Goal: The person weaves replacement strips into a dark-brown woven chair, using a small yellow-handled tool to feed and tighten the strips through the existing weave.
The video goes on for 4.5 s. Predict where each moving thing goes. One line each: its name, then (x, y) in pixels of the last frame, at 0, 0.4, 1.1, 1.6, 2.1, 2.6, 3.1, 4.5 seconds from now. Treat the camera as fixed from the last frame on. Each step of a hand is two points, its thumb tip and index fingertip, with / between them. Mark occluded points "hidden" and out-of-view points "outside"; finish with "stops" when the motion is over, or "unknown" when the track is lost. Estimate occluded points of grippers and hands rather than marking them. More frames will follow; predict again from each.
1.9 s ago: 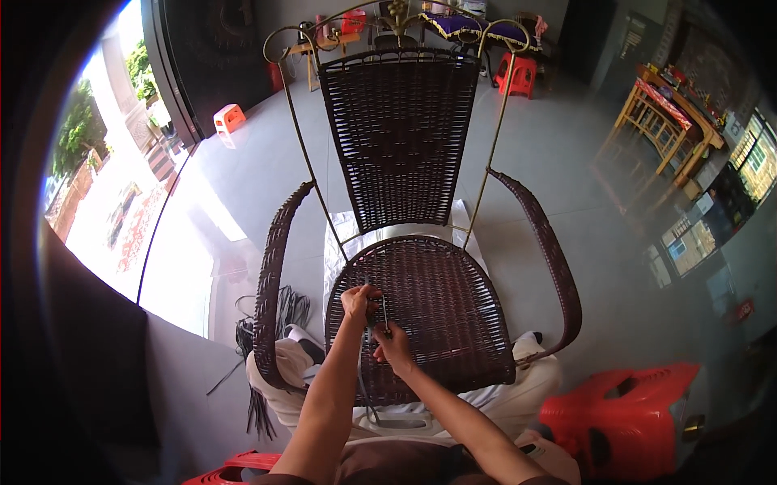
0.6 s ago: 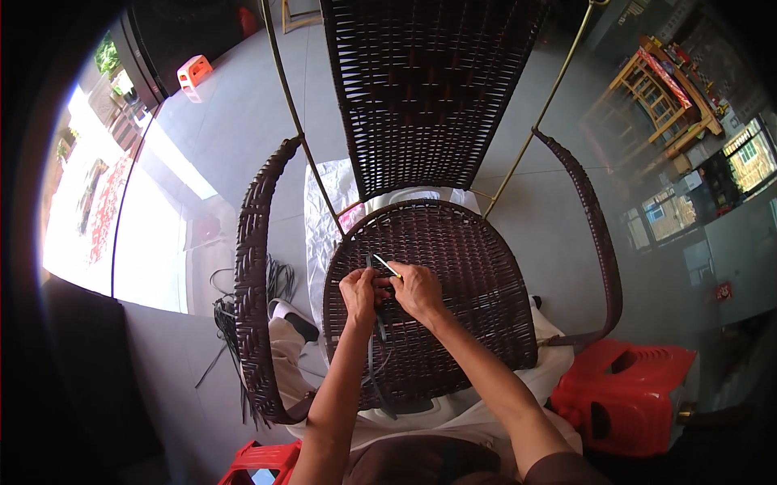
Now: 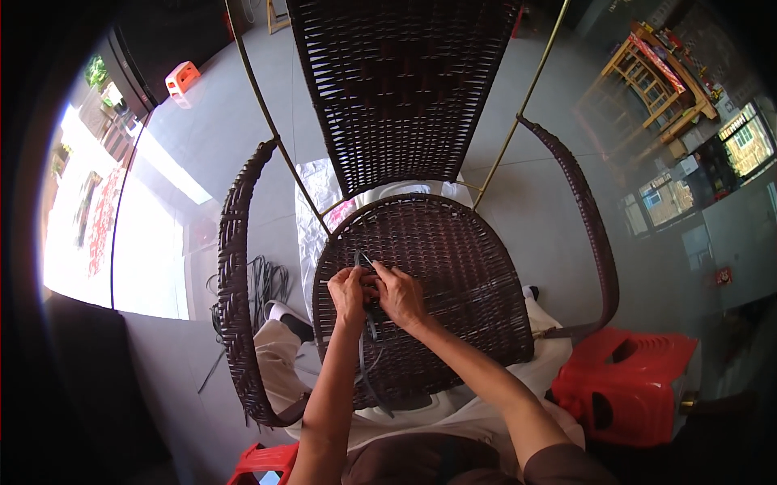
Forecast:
small yellow-handled metal weaving tool: (374, 269) (375, 269) (375, 269) (374, 268) (382, 261) (374, 263) (375, 263) (382, 246)
left hand: (356, 265)/(366, 271) (355, 262)/(365, 272) (349, 256)/(359, 268) (355, 251)/(363, 263) (359, 251)/(367, 262) (358, 252)/(366, 264) (359, 245)/(366, 260) (361, 260)/(369, 264)
right hand: (377, 282)/(375, 262) (382, 287)/(378, 266) (383, 286)/(379, 265) (382, 282)/(379, 265) (383, 270)/(381, 256) (381, 279)/(380, 263) (382, 279)/(380, 263) (385, 254)/(382, 242)

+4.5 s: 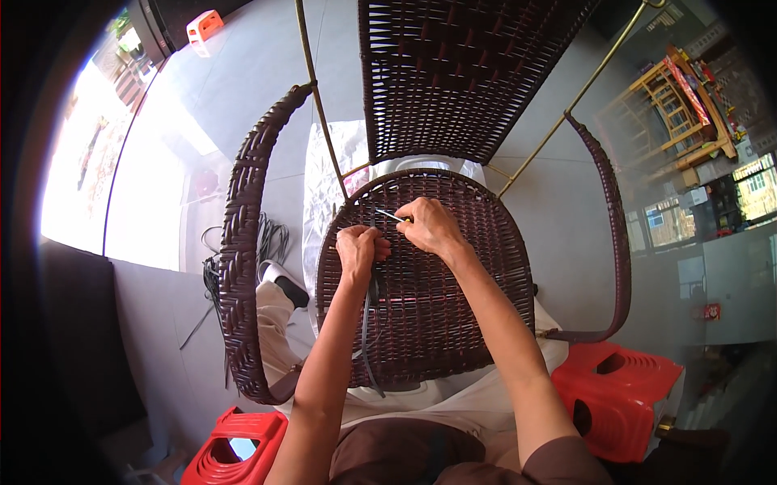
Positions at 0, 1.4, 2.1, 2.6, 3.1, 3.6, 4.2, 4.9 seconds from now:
small yellow-handled metal weaving tool: (398, 218) (387, 222) (388, 225) (387, 228) (387, 229) (387, 230) (390, 227) (387, 214)
left hand: (373, 230)/(380, 235) (369, 227)/(374, 232) (370, 227)/(375, 234) (370, 227)/(363, 212) stops
right hand: (400, 227)/(398, 214) (389, 235)/(386, 220) (388, 245)/(393, 223) (393, 245)/(393, 226) (392, 244)/(393, 227) (392, 246)/(393, 228) (394, 244)/(397, 226) (390, 233)/(392, 214)

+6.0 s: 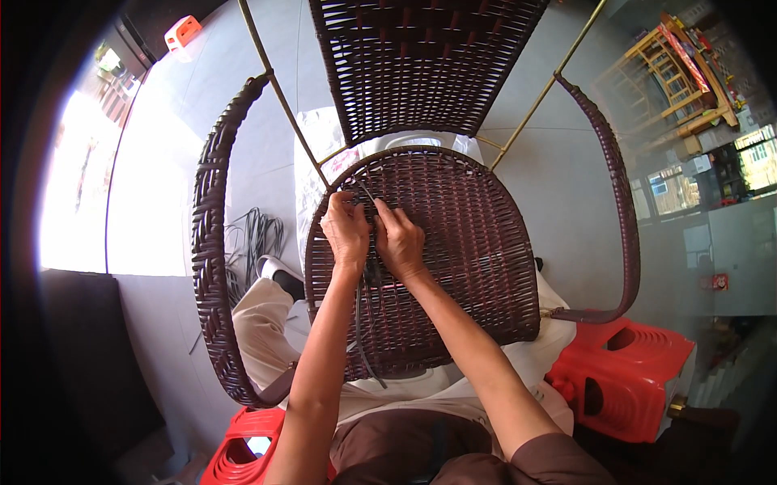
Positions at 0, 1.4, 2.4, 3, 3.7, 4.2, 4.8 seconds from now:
small yellow-handled metal weaving tool: (375, 201) (373, 201) (388, 164) (393, 169) (372, 118) (373, 98) (374, 82)
long dark-gray weaving strip: (369, 272) (361, 233) (362, 214) (358, 213) (360, 190) (356, 180) (357, 173)
left hand: (356, 204)/(350, 197) (330, 110)/(330, 107) (352, 219)/(359, 232) (351, 221)/(359, 223) (360, 212)/(356, 204) stops
right hand: (382, 218)/(380, 200) (375, 216)/(380, 199) (370, 167)/(373, 160) (367, 177)/(370, 179) (352, 124)/(351, 127) (348, 108)/(347, 112) (346, 92)/(347, 98)

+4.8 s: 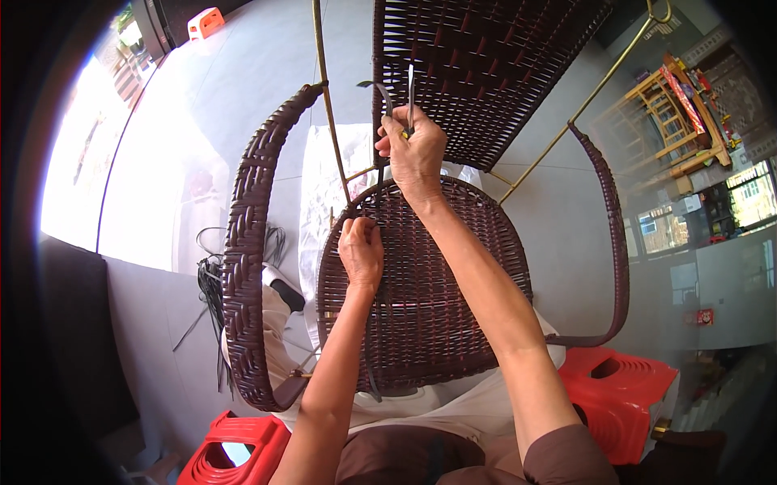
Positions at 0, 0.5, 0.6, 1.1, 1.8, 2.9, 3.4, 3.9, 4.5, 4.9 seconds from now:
small yellow-handled metal weaving tool: (410, 112) (416, 65) (407, 65) (433, 250) (431, 292) (401, 280) (399, 218) (397, 214) (398, 214) (393, 218)
long dark-gray weaving strip: (379, 194) (380, 182) (380, 187) (394, 252) (376, 292) (377, 275) (376, 280) stops
left hand: (373, 229)/(371, 227) (374, 230)/(366, 222) (375, 232)/(365, 221) (361, 248)/(366, 236) (344, 284)/(358, 290) (372, 210)/(378, 224) (371, 221)/(378, 232) unknown
right hand: (384, 116)/(383, 122) (388, 74)/(390, 84) (386, 77)/(388, 88) (396, 257)/(395, 265) (401, 295)/(401, 283) (385, 287)/(386, 279) (406, 238)/(408, 223) (407, 219)/(409, 224) (409, 225)/(411, 225) (406, 228)/(406, 225)

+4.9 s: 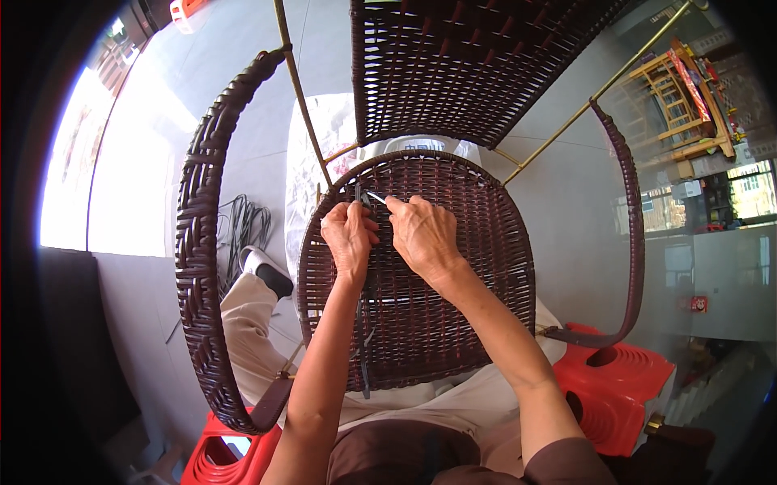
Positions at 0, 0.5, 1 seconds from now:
right hand: (397, 212)/(398, 209) (394, 203)/(397, 204) (385, 179)/(380, 173)

